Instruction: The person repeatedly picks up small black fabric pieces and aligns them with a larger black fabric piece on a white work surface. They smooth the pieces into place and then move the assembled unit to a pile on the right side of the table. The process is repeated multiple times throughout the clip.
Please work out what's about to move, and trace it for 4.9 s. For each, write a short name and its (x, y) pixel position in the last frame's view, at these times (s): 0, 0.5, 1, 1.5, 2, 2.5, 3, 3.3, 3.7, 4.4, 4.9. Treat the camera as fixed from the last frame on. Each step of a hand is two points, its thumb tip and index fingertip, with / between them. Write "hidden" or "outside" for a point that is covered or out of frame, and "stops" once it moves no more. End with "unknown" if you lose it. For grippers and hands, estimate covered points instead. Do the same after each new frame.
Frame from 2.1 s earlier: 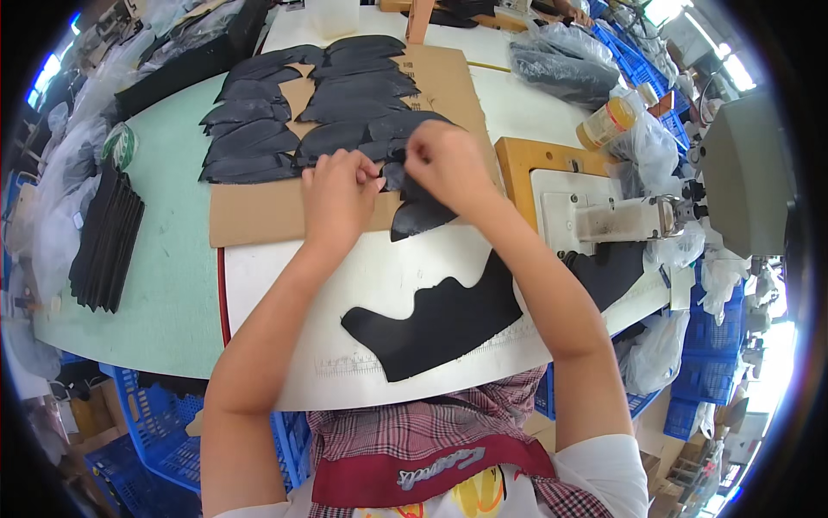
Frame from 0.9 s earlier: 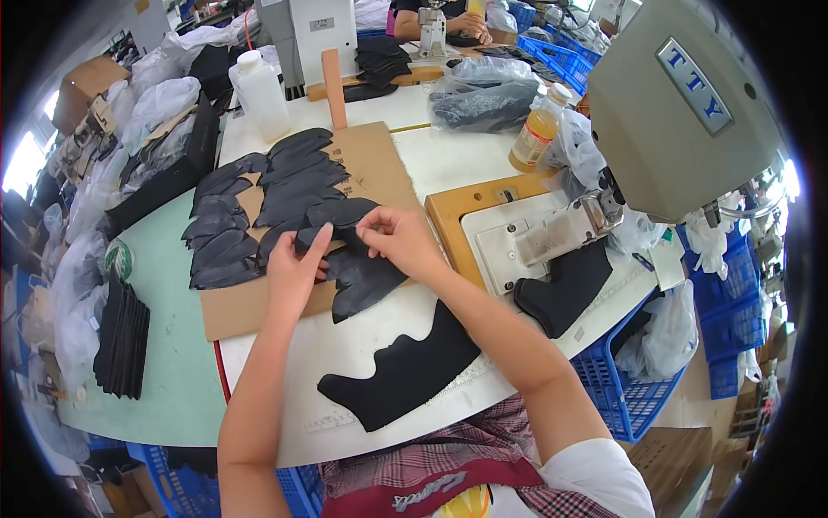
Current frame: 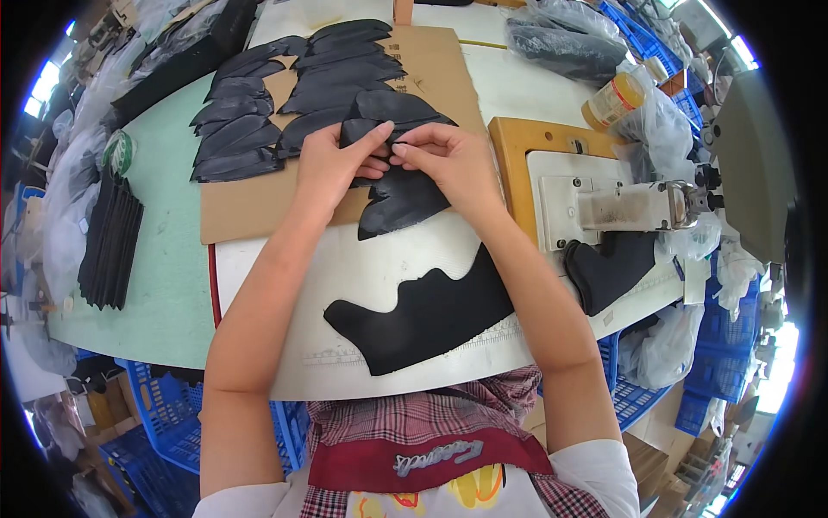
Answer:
small black curved fabric piece: (395, 133) (525, 96) (532, 133) (439, 318) (437, 326) (427, 309) (430, 309) (431, 307) (430, 308) (433, 306) (442, 312)
bunch of glossy black fabric pieces: (386, 111) (374, 118) (369, 122) stops
left hand: (387, 125)/(382, 141) (348, 136)/(333, 125) (359, 135)/(334, 94) (399, 331)/(401, 326) (388, 355)/(387, 333) (385, 321)/(373, 294) (393, 325)/(381, 299) (394, 326)/(380, 298) (393, 326)/(379, 298) (433, 394)/(405, 310) (421, 395)/(390, 319)
right hand: (398, 151)/(400, 142) (563, 94)/(562, 94) (548, 124)/(555, 107) (487, 292)/(488, 281) (502, 311)/(504, 296) (483, 291)/(484, 274) (484, 291)/(484, 276) (484, 291)/(484, 276) (484, 294)/(483, 276) (484, 289)/(492, 279) (533, 326)/(559, 290)

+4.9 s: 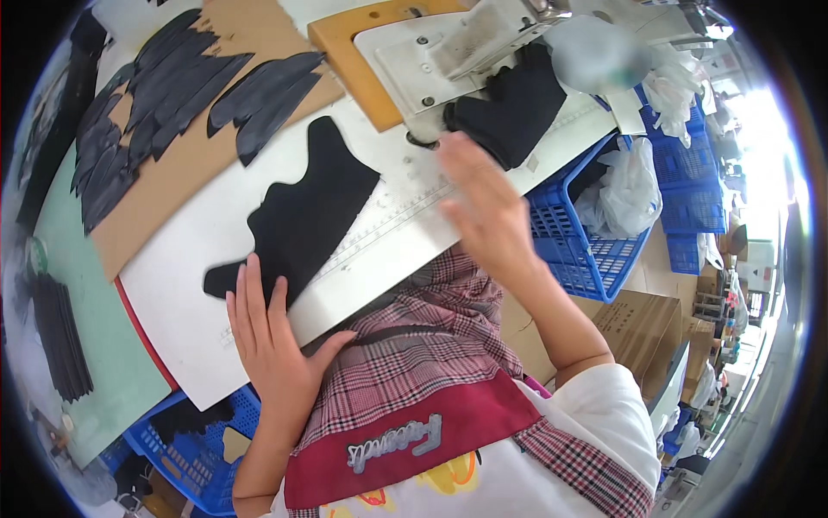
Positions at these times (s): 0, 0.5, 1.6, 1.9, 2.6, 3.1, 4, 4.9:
large black contoured fabric piece: (300, 216) (278, 255) hidden hidden hidden hidden hidden hidden
large black contoured fabric piece: hidden hidden (333, 246) (333, 246) (333, 246) (333, 246) (305, 212) (287, 195)
small black curved fabric piece: (276, 119) (276, 119) (257, 139) (258, 126) (380, 55) (273, 151) (375, 165) (334, 246)
small black curved fabric piece: (268, 95) (268, 95) (268, 95) (266, 99) (235, 137) (206, 154) (197, 168) (197, 168)
small black curved fabric piece: (239, 93) (239, 93) (239, 93) (238, 115) (201, 143) (180, 155) (169, 180) (169, 180)
left hand: (354, 332)/(275, 264) (220, 315)/(218, 268) (223, 142)/(230, 159) (198, 122)/(236, 146) (214, 165)/(203, 156) (191, 185)/(169, 152) (290, 300)/(295, 246) (297, 297)/(293, 296)
right hand: (438, 206)/(447, 153) (532, 147)/(520, 121) (282, 148)/(270, 142) (283, 130)/(274, 124) (390, 45)/(402, 42) (257, 128)/(263, 128) (380, 152)/(378, 126) (365, 213)/(361, 200)

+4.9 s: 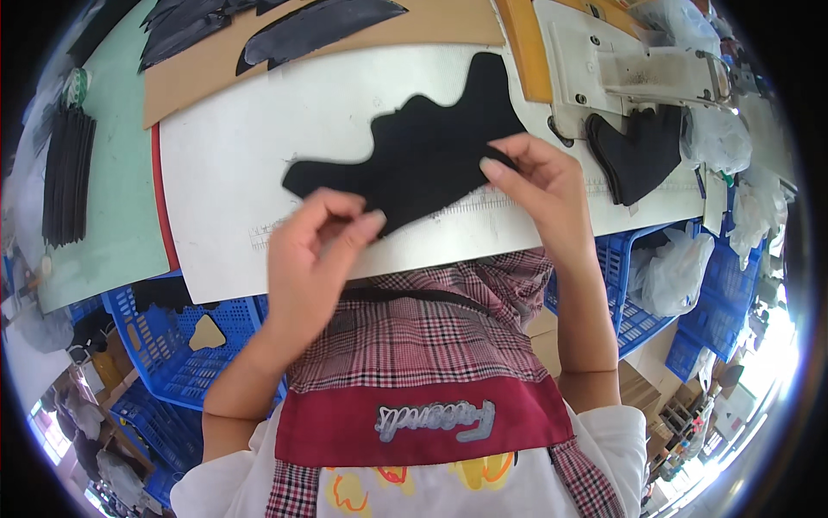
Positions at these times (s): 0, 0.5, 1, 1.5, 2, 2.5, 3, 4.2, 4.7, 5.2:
large black contoured fabric piece: (414, 145) (414, 145) (414, 145) (414, 145) (414, 145) (414, 145) (414, 145) (25, 170) hidden hidden
large black contoured fabric piece: hidden hidden hidden hidden hidden hidden hidden (608, 151) (527, 141) (393, 169)
small black curved fabric piece: (437, 185) (437, 157) (420, 149) (416, 149) (416, 148) (416, 148) (428, 148) hidden hidden hidden
small black curved fabric piece: (330, 28) (330, 28) (330, 28) (330, 28) (330, 28) (330, 28) (330, 28) (330, 28) (330, 28) (349, 18)
left hand: (372, 220)/(365, 217) (358, 190)/(356, 176) (355, 170)/(343, 126) (354, 173)/(345, 128) (352, 172)/(345, 128) (354, 173)/(344, 131) (424, 258)/(397, 146) (24, 219)/(20, 214) (217, 107)/(192, 69) (264, 56)/(257, 44)
right hand: (484, 169)/(482, 154) (518, 151)/(512, 131) (487, 138)/(490, 121) (483, 138)/(487, 122) (481, 139)/(487, 122) (481, 142)/(490, 125) (488, 139)/(502, 120) (616, 175)/(625, 164) (507, 196)/(497, 149) (309, 80)/(296, 62)

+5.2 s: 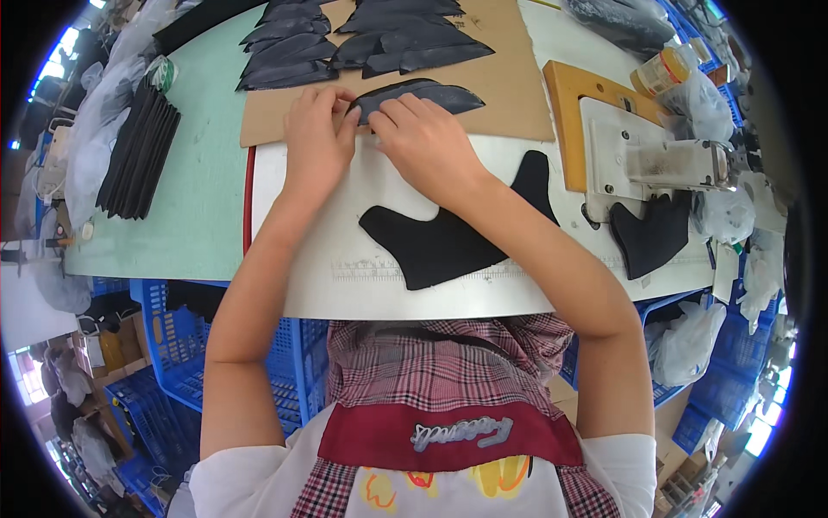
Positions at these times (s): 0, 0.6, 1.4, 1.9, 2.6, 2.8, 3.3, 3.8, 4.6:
small black curved fabric piece: (433, 98) (410, 118) (419, 124) (404, 120) (585, 125) (550, 185) (532, 196) (549, 210) (438, 119)
small black curved fabric piece: (382, 95) (372, 105) (394, 105) (376, 111) (396, 99) (401, 98) (389, 98) (381, 105) (363, 123)
left hand: (355, 113)/(350, 101) (360, 118)/(361, 107) (354, 122)/(355, 116) (357, 123)/(362, 119) (346, 121)/(342, 112) (350, 124)/(345, 111) (338, 117)/(343, 103) (313, 105)/(321, 102) (320, 133)/(319, 127)
right hand: (393, 146)/(385, 128) (393, 134)/(395, 116) (460, 140)/(487, 105) (411, 118)/(421, 108) (603, 117)/(613, 100) (567, 178)/(571, 138) (551, 201)/(552, 165) (569, 208)/(569, 173) (398, 87)/(397, 93)

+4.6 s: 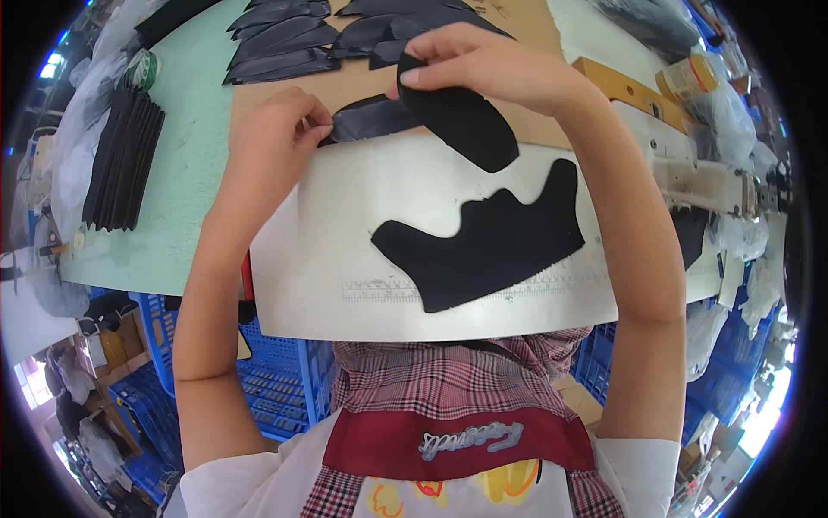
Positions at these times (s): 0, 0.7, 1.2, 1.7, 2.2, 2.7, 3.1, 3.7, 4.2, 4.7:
large black contoured fabric piece: (486, 246) (486, 246) (486, 246) (472, 215) (477, 197) stops
small black curved fabric piece: (459, 117) (464, 101) (566, 141) (534, 240) (533, 253) (486, 230) (477, 232) stops
small black curved fabric piece: (373, 119) (399, 113) stops
left hand: (322, 127)/(320, 120) (387, 108)/(382, 88) (385, 82)/(383, 67) (450, 300)/(461, 250) (461, 273)/(452, 267) (426, 241)/(417, 232) (420, 245)/(417, 213) (420, 252)/(420, 213) (419, 252)/(420, 213) (428, 252)/(435, 203)
right hand: (415, 77)/(411, 83) (430, 58)/(416, 69) (572, 105)/(556, 86) (555, 225)/(558, 198) (594, 252)/(598, 229) (545, 228)/(547, 207) (534, 236)/(543, 213) (534, 235)/(544, 213) (534, 236)/(543, 215) (534, 238)/(543, 223)

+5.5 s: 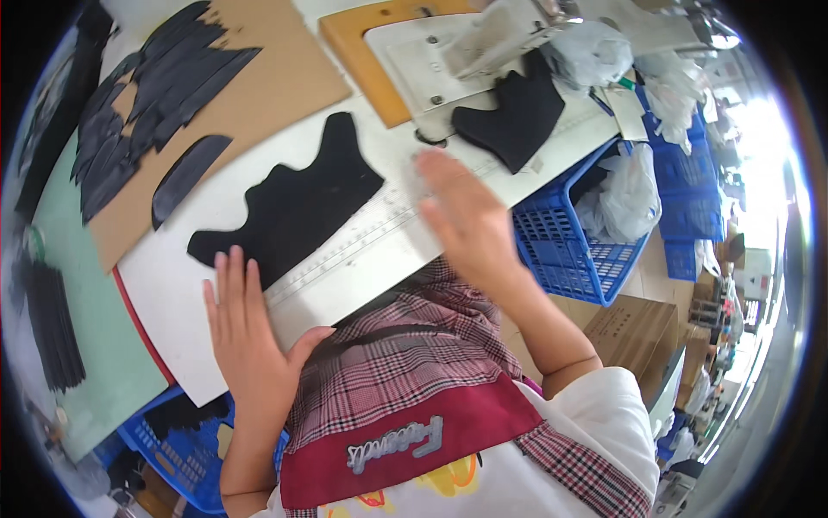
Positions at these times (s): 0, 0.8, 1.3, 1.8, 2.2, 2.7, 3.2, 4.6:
large black contoured fabric piece: (298, 207) (204, 204) (263, 284) (266, 285) (264, 285) (267, 280) hidden hidden
large black contoured fabric piece: (517, 119) (593, 95) (360, 179) (360, 179) (360, 179) (360, 179) (292, 281) (277, 221)
small black curved fabric piece: (318, 225) (213, 215) (303, 288) (306, 289) (305, 291) (309, 288) hidden hidden
small black curved fabric piece: (186, 176) (186, 176) (186, 176) (186, 176) (186, 176) (186, 176) (186, 176) (397, 186)
left hand: (337, 327)/(255, 250) (189, 303)/(176, 262) (322, 336)/(282, 299) (321, 341)/(285, 305) stops
right hand: (414, 212)/(427, 162) (582, 126)/(590, 98) (311, 253)/(309, 236) (302, 250)/(297, 239) (296, 254)/(292, 235) (321, 232)/(303, 214) (327, 287)/(300, 238) (397, 177)/(411, 134)

